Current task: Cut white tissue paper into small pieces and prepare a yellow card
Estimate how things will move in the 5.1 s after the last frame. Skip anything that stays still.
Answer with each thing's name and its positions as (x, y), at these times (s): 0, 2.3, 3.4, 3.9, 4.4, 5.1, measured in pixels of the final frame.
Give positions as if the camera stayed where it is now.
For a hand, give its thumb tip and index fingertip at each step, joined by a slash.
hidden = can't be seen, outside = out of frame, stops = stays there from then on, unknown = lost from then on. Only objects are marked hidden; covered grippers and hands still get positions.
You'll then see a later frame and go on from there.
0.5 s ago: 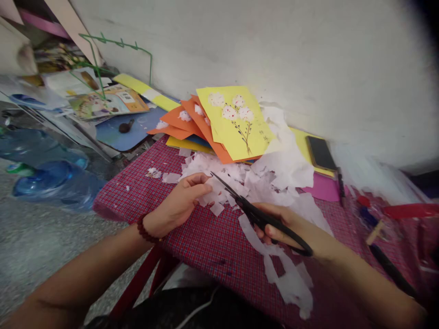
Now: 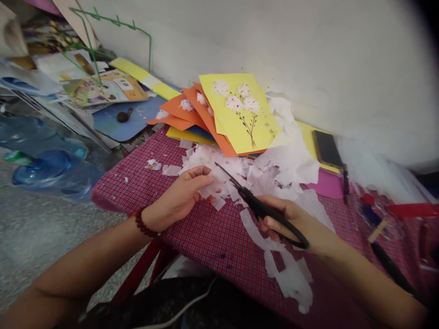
black-handled scissors: (255, 203) (308, 209) (365, 252) (360, 251) (294, 244) (251, 212)
long white tissue strip: (251, 228) (251, 228) (251, 228) (278, 239) (216, 201) (207, 192)
left hand: (218, 180)/(210, 175) (215, 170)/(220, 157) (242, 189)/(246, 181) (275, 243)/(267, 242) (232, 202)/(223, 189) (214, 195)/(212, 188)
right hand: (260, 220)/(248, 211) (346, 237)/(291, 225) (402, 290)/(330, 247) (403, 303)/(313, 230) (302, 275)/(275, 236) (258, 233)/(245, 222)

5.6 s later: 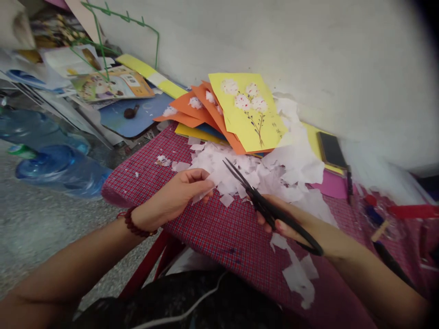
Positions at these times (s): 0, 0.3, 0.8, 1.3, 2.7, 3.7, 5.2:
black-handled scissors: (263, 204) (260, 209) (253, 205) (256, 199) (255, 199) (254, 199) (372, 227)
long white tissue strip: (206, 189) (207, 184) (212, 187) (206, 183) (213, 175) (212, 166) hidden
left hand: (216, 185)/(208, 187) (217, 175)/(211, 179) (223, 179)/(219, 184) (215, 179)/(210, 179) (215, 177)/(210, 174) (214, 170)/(213, 164) (290, 171)/(302, 148)
right hand: (272, 227)/(252, 210) (268, 232)/(247, 211) (260, 223)/(253, 218) (266, 217)/(257, 216) (254, 216)/(243, 202) (258, 217)/(250, 213) (404, 258)/(340, 223)

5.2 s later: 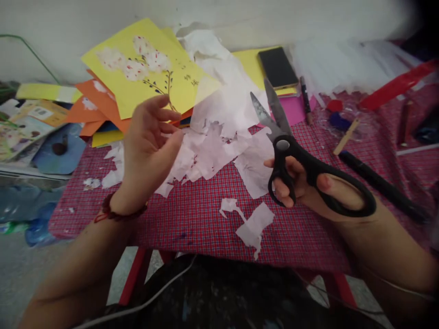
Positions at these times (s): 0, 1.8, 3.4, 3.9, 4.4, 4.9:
black-handled scissors: (291, 154) (279, 152) (278, 153) (284, 161) hidden hidden
ragged white tissue strip: (233, 207) (233, 207) (219, 193) (211, 200) (202, 208) (209, 201)
left hand: (188, 135)/(177, 101) (178, 152)/(172, 139) (215, 201)/(217, 205) (192, 217)/(192, 209) (178, 215)/(176, 228) (195, 220)/(188, 218)
right hand: (319, 177)/(268, 164) (298, 173)/(262, 161) (300, 172)/(266, 166) (310, 188)/(266, 166) unknown

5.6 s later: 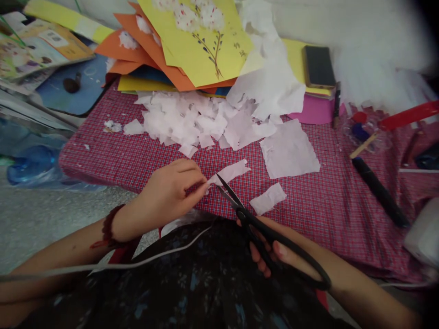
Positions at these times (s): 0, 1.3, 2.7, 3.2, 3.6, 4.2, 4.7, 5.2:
black-handled scissors: (252, 224) (230, 223) (275, 220) (284, 205) (245, 218) (210, 214) (210, 191) (217, 196)
small white tissue scrap: hidden (171, 169) (152, 152) (149, 155) (151, 150) (162, 159) (167, 156) (153, 141)
left hand: (207, 184)/(203, 188) (171, 160)/(169, 173) (149, 148)/(146, 153) (149, 150)/(146, 154) (150, 148)/(146, 151) (161, 155)/(158, 161) (168, 155)/(163, 160) (158, 147)/(152, 138)
right hand: (271, 247)/(249, 247) (247, 253)/(218, 233) (295, 237)/(256, 226) (328, 240)/(249, 207) (278, 232)/(226, 224) (229, 233)/(199, 222) (228, 208)/(203, 204) (235, 217)/(213, 212)

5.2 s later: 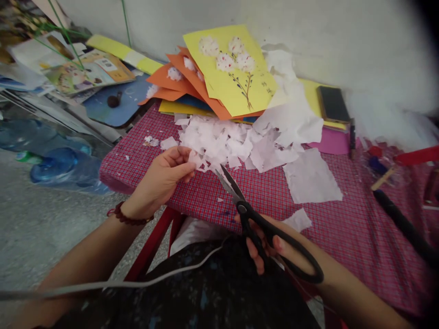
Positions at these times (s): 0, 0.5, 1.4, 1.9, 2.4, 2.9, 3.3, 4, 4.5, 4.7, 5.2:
black-handled scissors: (250, 218) (258, 214) (279, 226) (258, 211) (253, 200) (253, 197) (250, 204) (252, 198) (260, 190) (289, 192) (257, 196)
ragged white tissue strip: hidden hidden (219, 187) (207, 184) (209, 176) (208, 168) (211, 167) (224, 166) (229, 169) hidden hidden
left hand: (200, 166)/(194, 157) (215, 180)/(231, 164) (228, 182)/(221, 195) (214, 180)/(211, 189) (215, 169)/(208, 175) (205, 170)/(206, 166) (206, 172)/(219, 156) (214, 168)/(230, 155) (230, 167)/(243, 155) (235, 172)/(247, 164) (196, 147)/(196, 152)
right hand: (274, 241)/(243, 232) (288, 240)/(248, 226) (294, 256)/(259, 221) (262, 237)/(242, 210) (254, 218)/(245, 205) (267, 219)/(249, 214) (256, 227)/(240, 211) (262, 214)/(253, 212) (291, 212)/(257, 205) (313, 215)/(279, 206) (275, 211)/(255, 211)

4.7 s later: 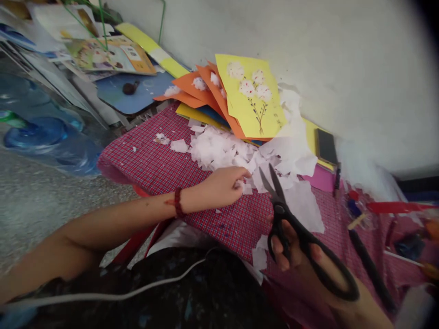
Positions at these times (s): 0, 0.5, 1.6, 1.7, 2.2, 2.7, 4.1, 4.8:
black-handled scissors: (285, 218) (256, 215) (241, 204) (241, 203) (247, 219) (249, 237) (283, 248) (335, 202)
rectangular white tissue piece: (278, 239) (278, 239) (278, 239) (278, 239) (278, 239) (278, 239) (278, 239) (264, 238)
left hand: (238, 188)/(249, 182) (209, 156)/(206, 160) (202, 158)/(207, 160) (204, 151)/(205, 154) (211, 162)/(209, 163) (218, 195)/(219, 183) (201, 202)/(195, 202) (273, 255)/(267, 240)
right hand: (305, 244)/(274, 228) (272, 233)/(251, 229) (252, 220)/(240, 222) (253, 224)/(240, 221) (260, 250)/(242, 238) (264, 266)/(250, 267) (312, 281)/(274, 258) (356, 228)/(312, 204)

